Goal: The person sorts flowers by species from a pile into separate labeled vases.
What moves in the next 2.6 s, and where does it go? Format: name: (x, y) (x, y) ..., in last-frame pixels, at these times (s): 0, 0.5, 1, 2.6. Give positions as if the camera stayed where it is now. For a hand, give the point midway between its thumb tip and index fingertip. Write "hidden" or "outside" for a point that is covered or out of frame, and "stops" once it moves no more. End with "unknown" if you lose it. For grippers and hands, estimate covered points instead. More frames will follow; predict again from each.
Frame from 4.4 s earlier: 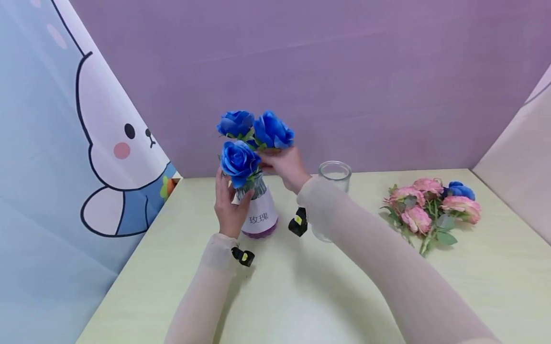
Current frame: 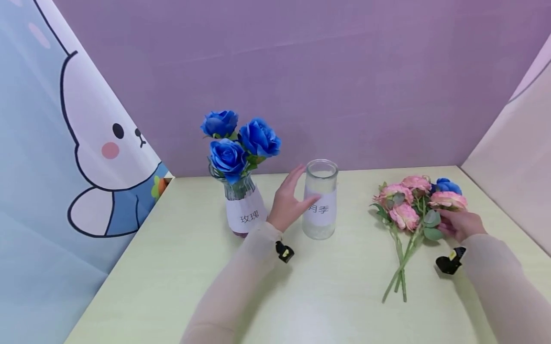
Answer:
pink rose sprig: hidden (442, 193) (439, 182) (435, 217)

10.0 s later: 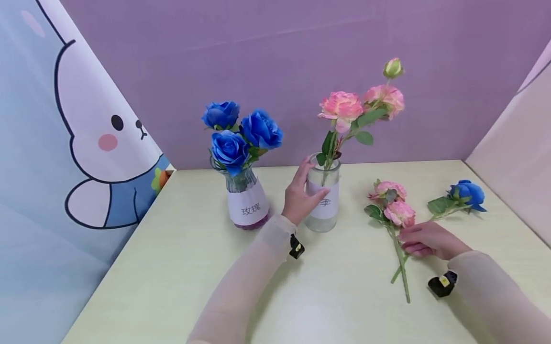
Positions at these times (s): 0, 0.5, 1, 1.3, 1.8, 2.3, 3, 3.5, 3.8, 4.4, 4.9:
pink rose sprig: (393, 212) (395, 208) (411, 215) (422, 219) (426, 228) (430, 217) (436, 200) (436, 164) (429, 141) (385, 109) (358, 107)
right hand: (396, 239) (384, 241) (378, 230) (382, 223) (386, 208) unknown

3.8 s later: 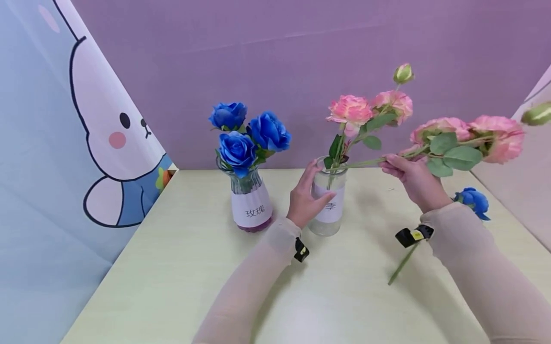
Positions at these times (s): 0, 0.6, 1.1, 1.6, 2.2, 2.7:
pink rose sprig: (455, 146) (402, 114) (371, 112) (374, 121) (363, 137) (371, 146)
right hand: (384, 154) (347, 156) (331, 159) (340, 151) (340, 161) (344, 186)

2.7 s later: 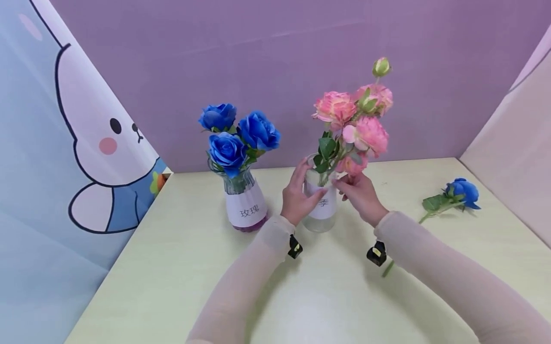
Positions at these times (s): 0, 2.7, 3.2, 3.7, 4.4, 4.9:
blue rose with stem: (461, 194) hidden hidden hidden (453, 222) (441, 239)
left hand: (318, 178) (221, 173) (227, 174) stops

